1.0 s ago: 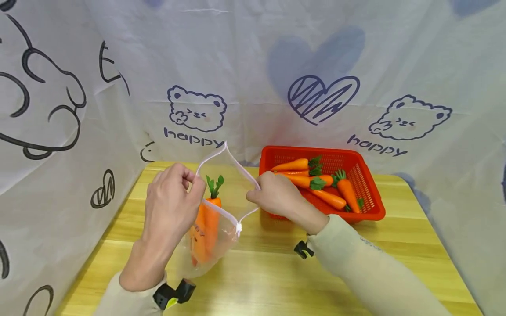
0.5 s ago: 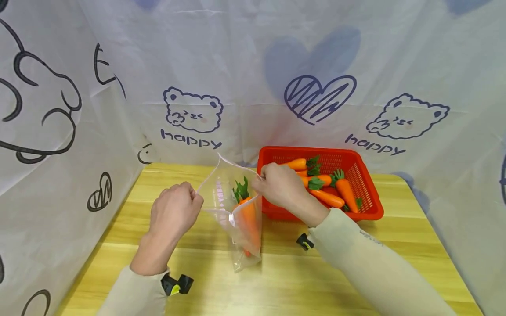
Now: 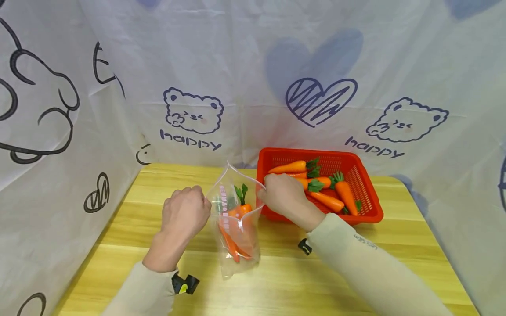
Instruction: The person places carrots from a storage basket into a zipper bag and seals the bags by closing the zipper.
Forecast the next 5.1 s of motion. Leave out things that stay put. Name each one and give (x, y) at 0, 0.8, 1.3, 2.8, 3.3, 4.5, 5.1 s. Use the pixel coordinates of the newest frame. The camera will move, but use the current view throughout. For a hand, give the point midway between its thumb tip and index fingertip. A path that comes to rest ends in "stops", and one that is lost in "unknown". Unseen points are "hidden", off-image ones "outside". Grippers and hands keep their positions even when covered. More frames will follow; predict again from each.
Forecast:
thick carrot with green stalks: hidden hidden (293, 198) (307, 205) (306, 205) (311, 204) (311, 196)
left hand: (201, 201) (204, 204) (208, 203) (211, 205) stops
right hand: (265, 190) (267, 193) (306, 176) (308, 195) (300, 202) (304, 201) (302, 193)

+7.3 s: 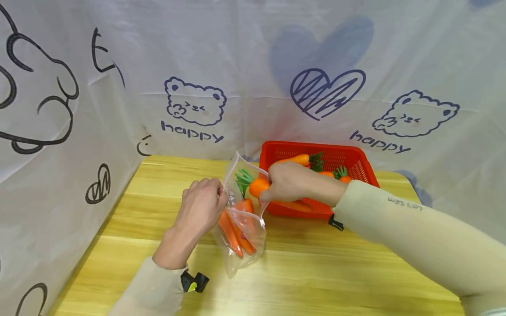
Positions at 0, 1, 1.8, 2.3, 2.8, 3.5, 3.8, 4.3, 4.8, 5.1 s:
clear zipper bag: (240, 219) (231, 224) (220, 216) (220, 229) (222, 218) (218, 215) (225, 220) (234, 222) stops
thick carrot with green stalks: (270, 191) (246, 208) (212, 215) (210, 238) (215, 217) (210, 220) hidden hidden hidden hidden
left hand: (222, 194) (233, 202) (233, 203) (220, 195) (194, 193) (187, 186) (193, 202) (191, 207) (194, 207) (197, 207)
right hand: (267, 193) (243, 198) (234, 198) (242, 196) (253, 189) (256, 184) (256, 186) (260, 187) (292, 170) (297, 173)

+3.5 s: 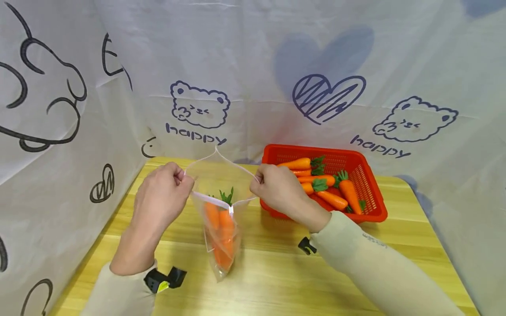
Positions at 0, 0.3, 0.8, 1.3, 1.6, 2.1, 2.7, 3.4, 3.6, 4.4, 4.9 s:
clear zipper bag: (221, 215) (228, 220) (236, 222) stops
carrot with green leaves: (306, 188) (306, 188) (306, 188) (306, 188) (306, 188) (286, 188) (289, 192) (309, 185) (306, 192) (303, 202) (303, 201)
left hand: (191, 186) (197, 201) (195, 207) (197, 207) (200, 207) (202, 209) (204, 210) stops
right hand: (258, 185) (258, 187) (262, 188) (294, 172) (299, 175) (290, 186) (293, 186) (300, 192) (300, 196) (296, 190) (297, 197)

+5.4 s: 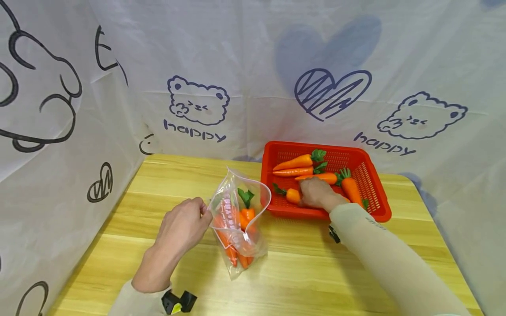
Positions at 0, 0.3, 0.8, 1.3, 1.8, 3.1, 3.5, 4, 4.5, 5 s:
carrot with green leaves: (302, 198) (303, 191) (321, 183) (323, 186) (301, 182) (245, 214) (242, 213) (234, 219) (238, 218) (240, 217)
left hand: (206, 213) (206, 213) (207, 213) (211, 209) (215, 207) (226, 203) (219, 205) (205, 204) (203, 208) (208, 208)
right hand: (297, 198) (297, 190) (313, 179) (313, 179) (295, 180) (239, 201) (245, 193) (263, 195) (273, 182) (339, 176)

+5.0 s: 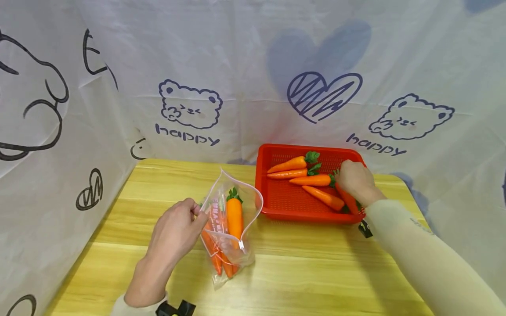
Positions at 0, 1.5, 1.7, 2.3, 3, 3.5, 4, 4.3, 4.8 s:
thick carrot with green stalks: (347, 196) (322, 180) (320, 174) (310, 188) (309, 189) (307, 188) (307, 186) (313, 180) (315, 183)
right hand: (333, 178) (315, 178) (312, 171) (304, 185) (304, 181) (302, 181) (302, 182) (305, 179) (310, 181)

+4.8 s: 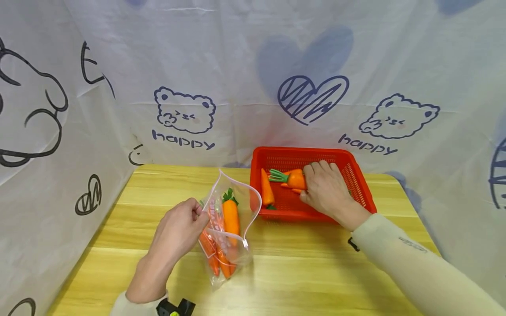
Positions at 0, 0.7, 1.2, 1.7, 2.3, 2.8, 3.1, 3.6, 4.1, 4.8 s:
clear zipper bag: (228, 228) (229, 230) (229, 233) (228, 230) (217, 229) (212, 200) (220, 211) (231, 215) (231, 221) (226, 222)
carrot with green leaves: (231, 221) (230, 222) (229, 232) (232, 235) (226, 231) (223, 205) (227, 225) (233, 229) (232, 233) (229, 235)
thick carrot with green stalks: (306, 182) (284, 196) (251, 208) (235, 217) (218, 215) (207, 196) (209, 211) (213, 209) (218, 213) (214, 214)
left hand: (203, 213) (210, 211) (217, 205) (226, 203) (199, 202) (174, 164) (183, 189) (196, 195) (200, 201) (194, 193)
right hand: (302, 181) (281, 199) (245, 203) (229, 199) (249, 195) (247, 173) (247, 177) (257, 179) (261, 178) (228, 187)

